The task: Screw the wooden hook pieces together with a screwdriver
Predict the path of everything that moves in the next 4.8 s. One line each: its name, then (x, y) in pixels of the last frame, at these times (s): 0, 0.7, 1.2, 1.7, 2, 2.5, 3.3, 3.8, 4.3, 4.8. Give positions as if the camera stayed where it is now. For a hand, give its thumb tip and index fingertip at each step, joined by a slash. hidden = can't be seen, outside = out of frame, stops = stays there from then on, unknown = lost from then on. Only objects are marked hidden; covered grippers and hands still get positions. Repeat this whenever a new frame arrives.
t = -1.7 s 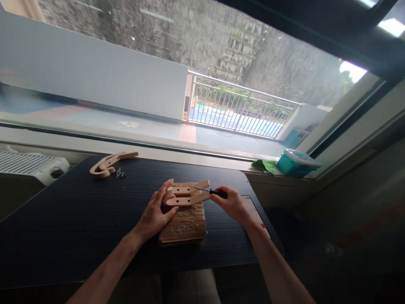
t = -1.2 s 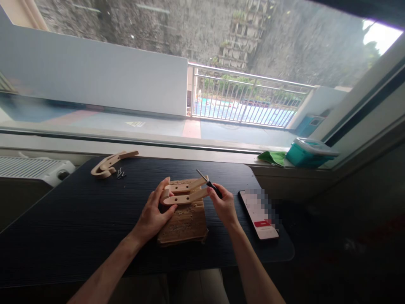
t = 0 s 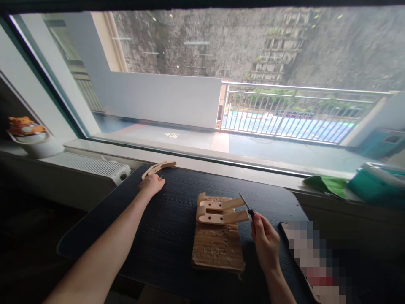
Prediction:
black-handled screwdriver: (249, 210) (249, 211) (250, 212) (251, 212) (251, 213) (252, 214) (252, 213) (258, 217) (234, 221) (230, 216)
left hand: (164, 178)/(160, 175) (184, 176)/(181, 179) (211, 209)/(214, 211) (214, 212)/(215, 223) (213, 211)/(223, 214) (211, 212)/(224, 209) (213, 214)/(213, 218) (211, 213)/(215, 218) (208, 213)/(220, 197) (207, 212)/(220, 196)
right hand: (255, 216)/(251, 214) (257, 217)/(250, 213) (258, 218)/(250, 214) (259, 218)/(251, 215) (258, 218)/(252, 215) (259, 218)/(251, 215) (259, 219)/(251, 215) (263, 222)/(259, 217) (235, 223)/(235, 220) (229, 218)/(229, 215)

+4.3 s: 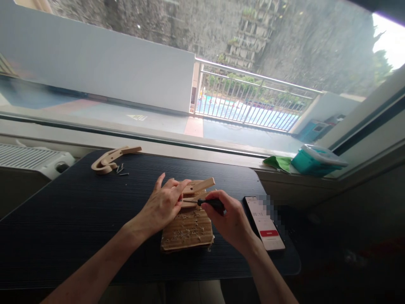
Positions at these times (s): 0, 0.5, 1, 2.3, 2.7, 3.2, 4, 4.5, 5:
black-handled screwdriver: (204, 203) (200, 199) (197, 200) (188, 189) (183, 188) (179, 190) hidden hidden (179, 193)
left hand: (178, 199)/(191, 181) (177, 198)/(191, 180) (177, 199)/(189, 180) (180, 200)/(178, 194) stops
right hand: (205, 205)/(205, 202) (199, 201)/(199, 198) (196, 202)/(194, 202) (185, 191)/(186, 193) (183, 193)/(184, 195) (181, 192)/(185, 191) (182, 191)/(183, 190) (180, 194)/(183, 193) (181, 189)/(182, 192)

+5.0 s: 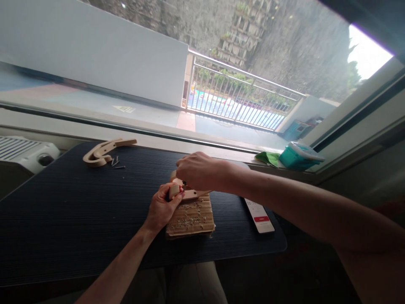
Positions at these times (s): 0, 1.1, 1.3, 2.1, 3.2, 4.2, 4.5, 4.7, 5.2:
left hand: (183, 193)/(179, 189) (183, 193)/(180, 191) (183, 193)/(180, 190) (182, 193)/(180, 192) (183, 194)/(181, 193) (183, 194)/(181, 194) (182, 194)/(180, 194) (182, 195)/(180, 195) (182, 195)/(178, 199)
right hand: (187, 179)/(186, 183) (188, 185)/(186, 182) (188, 181)/(186, 180) (188, 189)/(185, 188) (189, 187)/(194, 188) (191, 187)/(185, 186) (188, 183)/(183, 185) (186, 185)/(181, 185) (187, 183)/(180, 186)

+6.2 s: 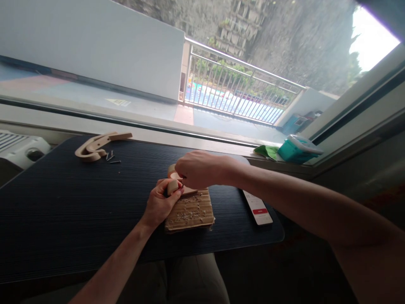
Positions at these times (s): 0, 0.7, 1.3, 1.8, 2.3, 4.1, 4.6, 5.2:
black-handled screwdriver: (184, 178) (185, 178) (186, 178) (190, 178) (200, 172) (214, 199) (206, 194) (196, 188)
wooden board with two hooks: (190, 202) (190, 201) (189, 202) (194, 204) (195, 204) (195, 194) stops
left hand: (182, 190)/(179, 188) (181, 189)/(179, 187) (179, 194)/(179, 184) (179, 196)/(178, 184) (179, 195)/(180, 186) (175, 198)/(178, 186) (171, 205)/(176, 188) (177, 195)/(180, 187)
right hand: (186, 183)/(184, 183) (186, 177)/(182, 179) (188, 180)/(184, 180) (193, 179)/(188, 178) (204, 172)/(200, 175) (213, 201)/(210, 198) unknown

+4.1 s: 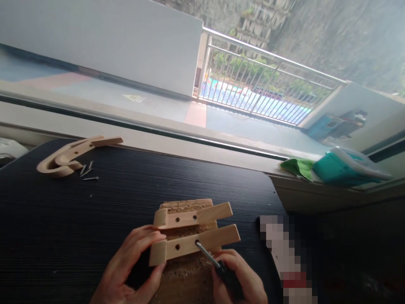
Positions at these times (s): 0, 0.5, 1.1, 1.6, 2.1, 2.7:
black-handled screwdriver: (220, 269) (207, 263) (188, 256) (178, 244) (169, 251) (178, 247)
wooden board with two hooks: (188, 253) (190, 247) (186, 258) (189, 278) (188, 285) (189, 279)
left hand: (156, 258)/(162, 239) (151, 263)/(160, 239) (159, 254)/(165, 240) (159, 259)/(165, 242) (159, 266)/(165, 250) (161, 262)/(165, 244)

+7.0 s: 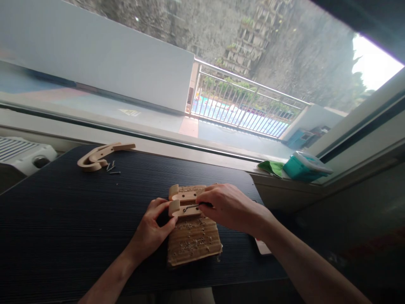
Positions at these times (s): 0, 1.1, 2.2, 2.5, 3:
black-handled screwdriver: (199, 204) (197, 202) (198, 205) (191, 203) (189, 201)
right hand: (202, 204)/(203, 212) (199, 202)/(198, 208) (204, 206)/(198, 212) (197, 202)/(193, 209) (191, 202)/(193, 208)

